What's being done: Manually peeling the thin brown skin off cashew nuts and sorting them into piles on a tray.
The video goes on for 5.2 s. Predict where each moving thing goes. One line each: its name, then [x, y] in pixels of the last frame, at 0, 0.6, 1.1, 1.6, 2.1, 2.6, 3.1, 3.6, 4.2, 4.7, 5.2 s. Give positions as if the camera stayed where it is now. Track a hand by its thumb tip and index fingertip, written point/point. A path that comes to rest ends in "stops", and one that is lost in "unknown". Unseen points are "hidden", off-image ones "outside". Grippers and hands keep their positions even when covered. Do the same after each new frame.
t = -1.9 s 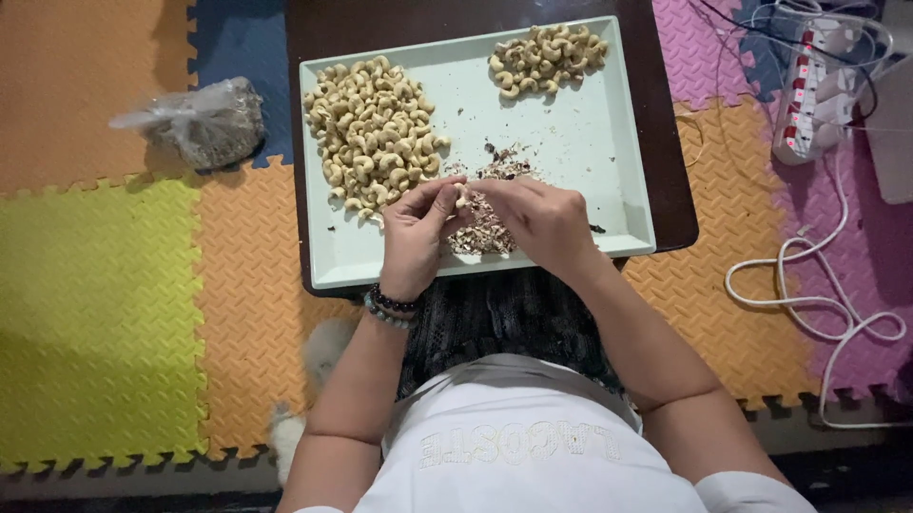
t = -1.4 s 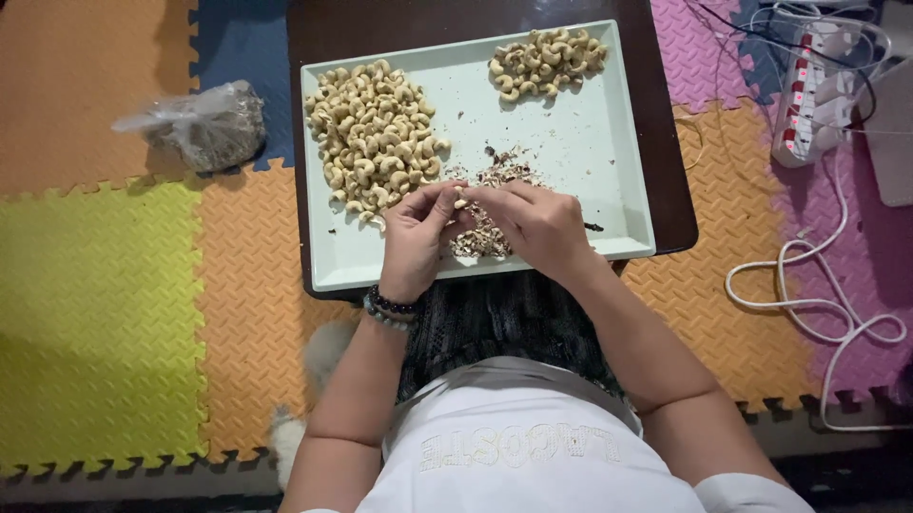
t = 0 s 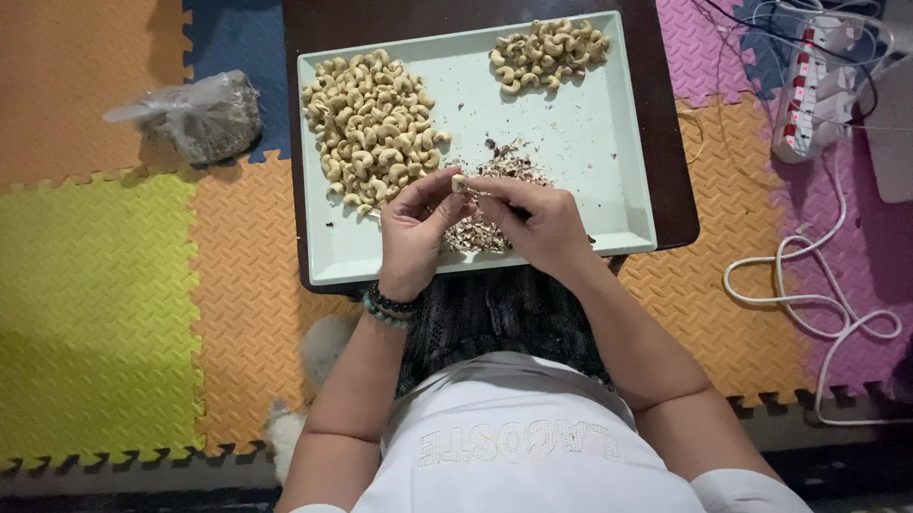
left hand: [462, 193]/[456, 172] [468, 198]/[456, 174] [457, 184]/[449, 174] [454, 186]/[452, 167] [454, 189]/[453, 175] [457, 190]/[454, 176] [461, 192]/[456, 182] [454, 190]/[454, 175] [461, 185]/[460, 178] [450, 184]/[462, 183] [445, 187]/[455, 193]
right hand: [483, 199]/[466, 179] [484, 200]/[471, 193] [483, 191]/[467, 172] [477, 199]/[467, 168] [477, 195]/[461, 166] [476, 201]/[462, 171] [486, 195]/[461, 178] [502, 191]/[484, 172] [487, 199]/[473, 181] [480, 201]/[469, 173] [486, 193]/[474, 183]

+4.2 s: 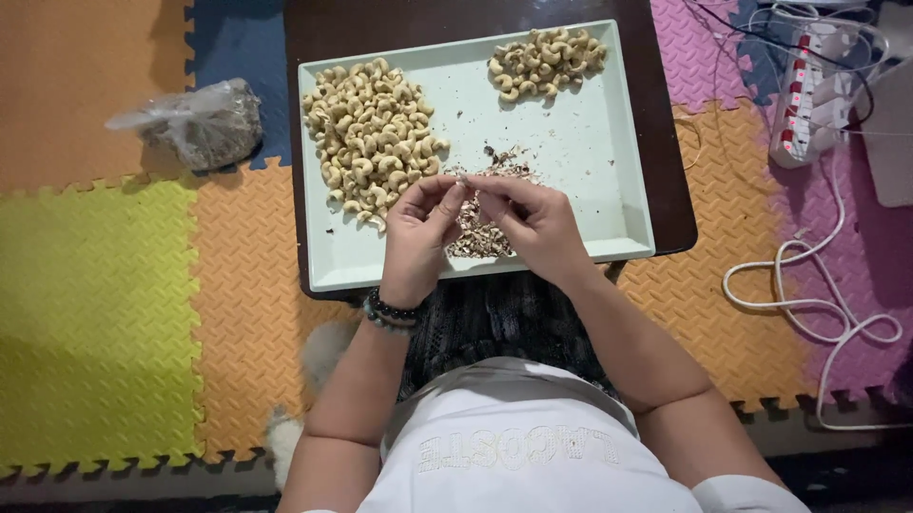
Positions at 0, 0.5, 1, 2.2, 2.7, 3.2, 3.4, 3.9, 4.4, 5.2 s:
left hand: [458, 188]/[458, 182] [448, 187]/[459, 186] [442, 191]/[453, 196] [455, 200]/[465, 171] [459, 197]/[464, 174] [468, 205]/[457, 176] [470, 208]/[457, 181] [468, 206]/[455, 181] [461, 201]/[451, 182] [452, 203]/[454, 185]

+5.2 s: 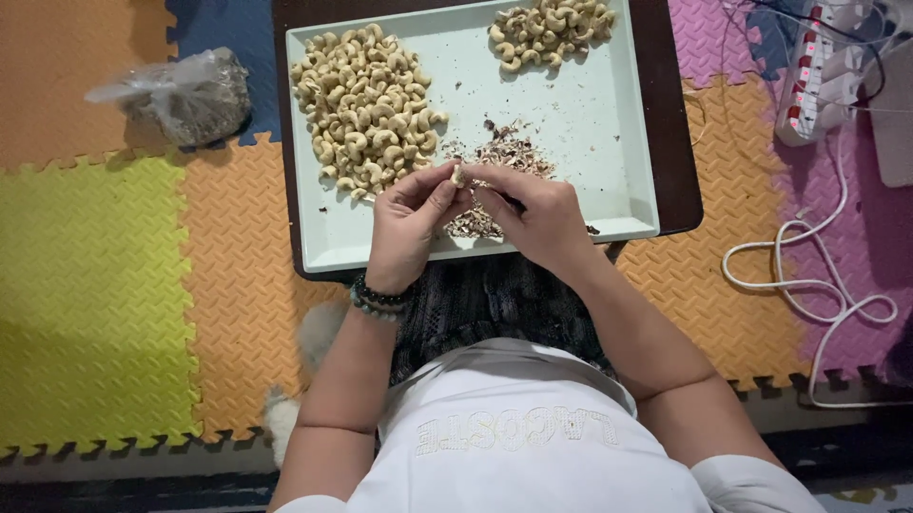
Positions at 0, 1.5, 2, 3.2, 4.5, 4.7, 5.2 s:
small black-handled knife: [518, 205] [531, 188] [577, 52] [515, 197] [524, 202] [523, 193] [520, 194]
cashew nut: [458, 175] [433, 169] hidden hidden hidden hidden hidden
left hand: [451, 185]/[453, 166] [429, 158]/[428, 170] [365, 123]/[349, 109] [458, 178]/[455, 153] [467, 171]/[464, 153] [462, 168]/[460, 146] [464, 176]/[463, 154]
right hand: [481, 188]/[466, 168] [503, 178]/[484, 157] [543, 38]/outside [478, 188]/[463, 148] [487, 170]/[470, 145] [491, 172]/[473, 141] [479, 185]/[471, 151]

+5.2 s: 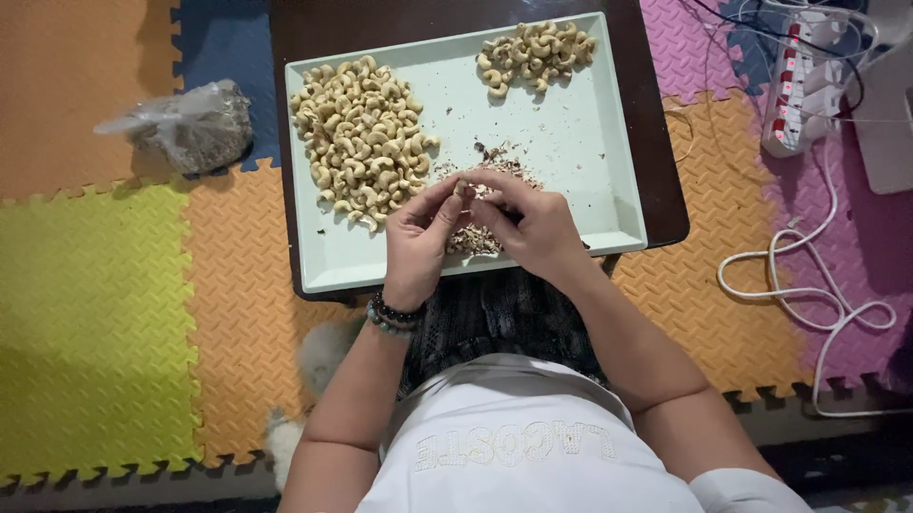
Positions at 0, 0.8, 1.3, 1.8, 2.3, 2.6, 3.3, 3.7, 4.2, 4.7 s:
right hand: [473, 207]/[465, 174] [481, 193]/[468, 172] [474, 199]/[463, 177] [478, 200]/[465, 173] [478, 204]/[465, 173] [477, 199]/[465, 171] [472, 203]/[462, 174] [482, 188]/[460, 173] [474, 200]/[461, 179] [485, 185]/[469, 176]

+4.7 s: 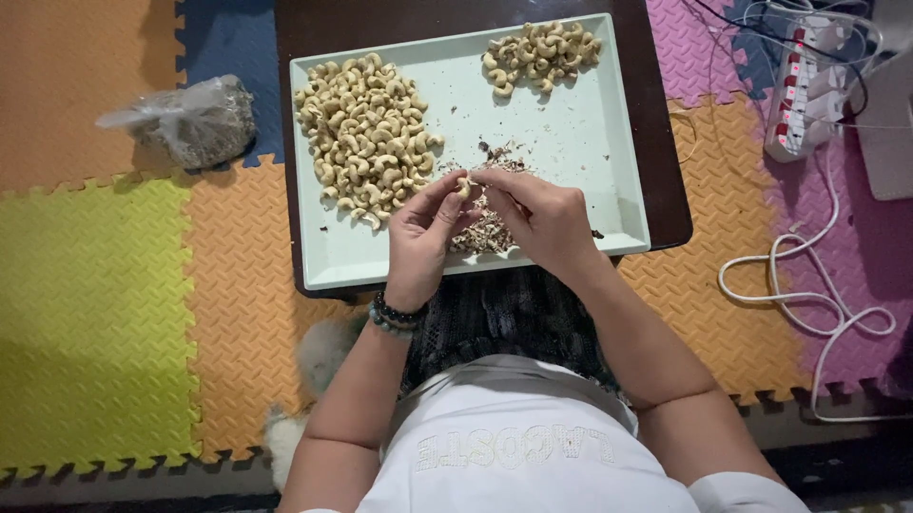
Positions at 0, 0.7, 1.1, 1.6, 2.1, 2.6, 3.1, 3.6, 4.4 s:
small black-handled knife: [524, 211] [523, 214] [524, 212] [518, 216] [519, 216] [518, 215] [556, 115] [560, 85] [545, 183]
left hand: [455, 197]/[460, 174] [460, 199]/[461, 173] [455, 194]/[460, 176] [455, 193]/[460, 175] [455, 194]/[458, 175] [455, 195]/[458, 176] [386, 175]/[388, 145] [413, 167]/[407, 144] [445, 180]/[447, 158]
right hand: [489, 185]/[473, 175] [484, 198]/[470, 183] [487, 194]/[476, 187] [482, 193]/[468, 180] [483, 195]/[470, 184] [481, 194]/[469, 181] [536, 116]/[517, 69] [514, 74]/[484, 42] [506, 166]/[486, 136]

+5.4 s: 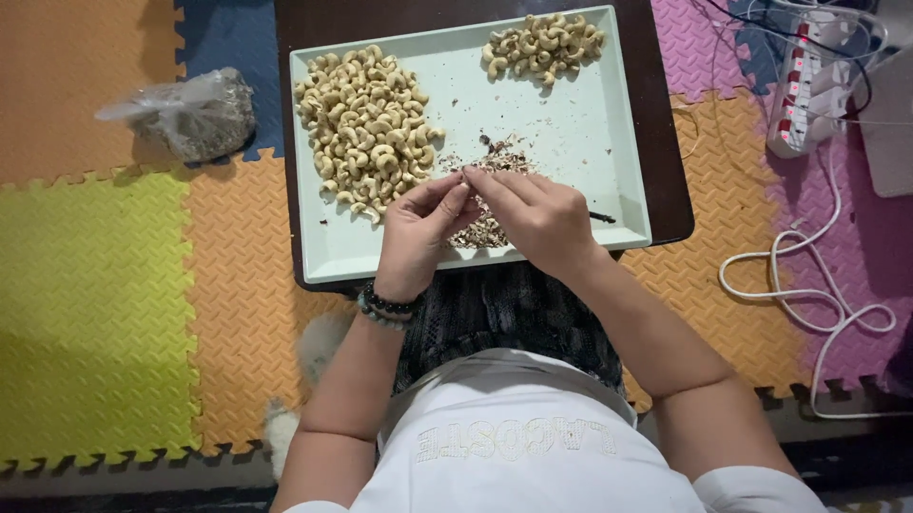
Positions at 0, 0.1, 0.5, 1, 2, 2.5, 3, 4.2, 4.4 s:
small black-handled knife: [536, 204] [540, 201] [523, 200] [524, 206] [531, 201] [574, 79] [520, 164] [526, 211] [523, 215]
left hand: [462, 192]/[462, 176] [459, 187]/[461, 177] [452, 179]/[461, 159] [454, 188]/[457, 166] [459, 187]/[464, 167] [386, 156]/[380, 131] [466, 178]/[457, 155] [465, 189]/[453, 182] [466, 195]/[455, 186]
right hand: [483, 189]/[462, 171] [491, 183]/[467, 168] [486, 190]/[468, 162] [482, 192]/[465, 174] [485, 183]/[472, 169] [541, 71]/[535, 12] [473, 171]/[469, 108] [489, 203]/[478, 177] [489, 200]/[472, 174]

